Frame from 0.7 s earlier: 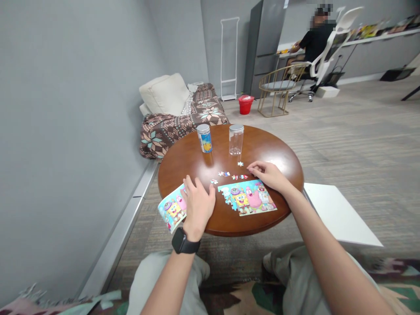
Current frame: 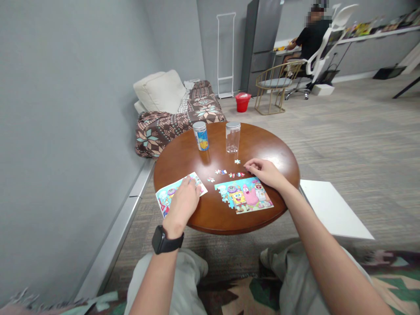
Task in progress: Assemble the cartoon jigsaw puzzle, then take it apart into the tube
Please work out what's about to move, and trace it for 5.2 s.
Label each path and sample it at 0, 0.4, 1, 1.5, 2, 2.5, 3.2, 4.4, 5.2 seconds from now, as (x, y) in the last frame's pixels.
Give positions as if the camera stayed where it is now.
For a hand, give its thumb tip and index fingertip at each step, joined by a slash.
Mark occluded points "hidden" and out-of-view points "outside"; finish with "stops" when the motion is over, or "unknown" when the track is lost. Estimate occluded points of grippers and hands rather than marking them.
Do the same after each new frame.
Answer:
cartoon reference picture sheet: (176, 194) (186, 180) stops
left hand: (197, 186)/(197, 184) (203, 182)/(209, 177) (207, 181)/(214, 178) (208, 182)/(215, 179) stops
right hand: (246, 167)/(244, 169) (246, 167)/(245, 169) (245, 167)/(244, 169) (245, 169)/(243, 165) (247, 168)/(244, 166) (248, 169)/(245, 170) (248, 169)/(244, 169) (241, 163)/(238, 159) (240, 163)/(236, 162)

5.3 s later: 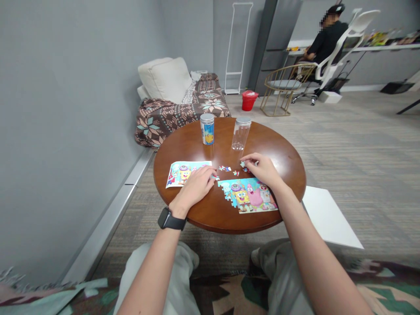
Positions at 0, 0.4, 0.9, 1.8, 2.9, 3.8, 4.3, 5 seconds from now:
red and white puzzle piece: hidden hidden hidden hidden hidden hidden (254, 169) (233, 174)
right hand: (247, 163)/(240, 162) (247, 164)/(243, 164) (248, 162)/(243, 162) (262, 167)/(258, 165) (256, 159)/(253, 159) (244, 170)/(241, 170) (256, 171)/(257, 173) (234, 178)/(233, 173)

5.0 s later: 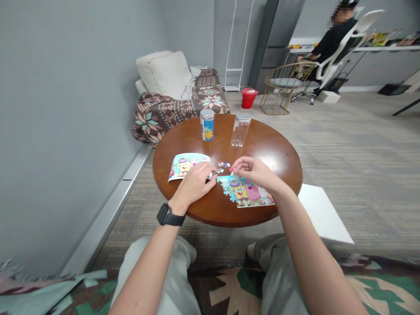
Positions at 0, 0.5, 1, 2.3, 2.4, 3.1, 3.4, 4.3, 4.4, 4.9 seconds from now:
red and white puzzle piece: (232, 169) (226, 170) (239, 164) (257, 164) stops
left hand: (215, 175)/(217, 175) (218, 177)/(218, 176) (210, 172)/(212, 175) (210, 181)/(210, 189) (210, 181)/(210, 188) (211, 181)/(211, 188) (211, 181)/(211, 188) (210, 180)/(210, 188) (211, 179)/(210, 187) (213, 178)/(217, 176)
right hand: (233, 173)/(232, 169) (225, 174)/(227, 173) (236, 164)/(234, 163) (261, 164)/(260, 164) (260, 164)/(258, 164) (225, 166)/(218, 164) (227, 165)/(222, 166) (227, 171)/(223, 172) (228, 171)/(222, 172) (220, 171)/(221, 172)

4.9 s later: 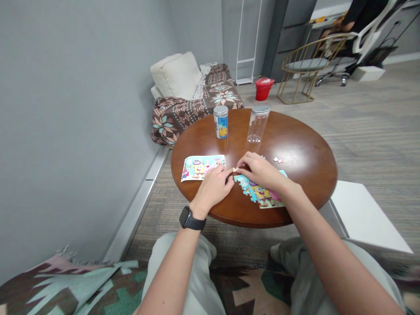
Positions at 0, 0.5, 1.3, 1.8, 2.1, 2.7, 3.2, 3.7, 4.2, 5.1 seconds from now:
red and white puzzle piece: (278, 160) (278, 160) (278, 160) (278, 160) (278, 160) (278, 160) (278, 160) (275, 158) (274, 158) (268, 157)
pale multicolored puzzle piece: (236, 170) (235, 172) (234, 179) stops
left hand: (231, 176)/(235, 174) (235, 176)/(236, 174) (231, 185)/(231, 189) (234, 192)/(238, 192) (233, 192)/(237, 190) (231, 179)/(233, 178) (224, 173)/(222, 167) stops
right hand: (237, 169)/(238, 169) (233, 173)/(235, 171) (239, 177)/(233, 179) (242, 177)/(235, 179) (247, 174)/(236, 178) (246, 172)/(236, 176) (243, 174)/(233, 177) (276, 159)/(275, 157) (273, 160)/(273, 158) (268, 160)/(265, 157)

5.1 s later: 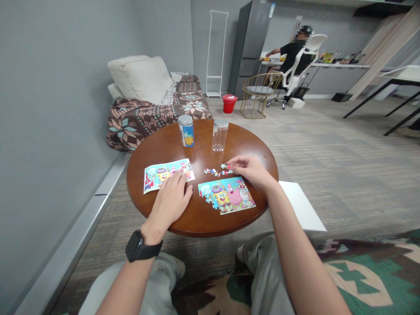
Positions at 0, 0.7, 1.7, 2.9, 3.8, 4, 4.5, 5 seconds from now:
red and white puzzle piece: (228, 166) (232, 169) (215, 179) (221, 172) (232, 170) (232, 170) hidden hidden
left hand: (190, 185)/(189, 176) (190, 186)/(189, 176) (189, 186)/(189, 176) (200, 201)/(191, 205) (198, 200)/(189, 205) unknown
right hand: (229, 170)/(226, 166) (232, 170)/(229, 166) (214, 181)/(210, 180) (220, 173)/(220, 169) (233, 170)/(232, 170) (231, 170)/(230, 170) (226, 172)/(223, 172) (229, 172)/(226, 174)

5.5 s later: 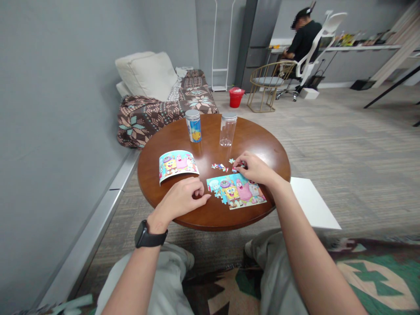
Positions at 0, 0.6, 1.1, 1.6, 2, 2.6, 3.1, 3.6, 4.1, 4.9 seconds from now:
red and blue puzzle piece: (234, 169) (234, 168) (232, 168) (215, 188) (213, 192) (212, 194) (212, 194) (211, 196) (210, 199) (212, 187)
left hand: (207, 195)/(198, 199) (207, 195)/(198, 199) (207, 195)/(199, 199) (208, 196)/(200, 199) (209, 200)/(214, 200) (210, 202)/(215, 202) (211, 200)/(214, 202) (209, 200)/(213, 198) (209, 200)/(211, 199) (206, 195)/(201, 196)
right hand: (238, 167)/(233, 168) (233, 168)/(236, 168) (232, 169)/(234, 168) (217, 189)/(215, 191) (213, 190)/(212, 191) (211, 185)/(211, 184) (211, 185)/(212, 184) (213, 180)/(212, 181) (229, 164)/(229, 167) (219, 185)/(218, 188)

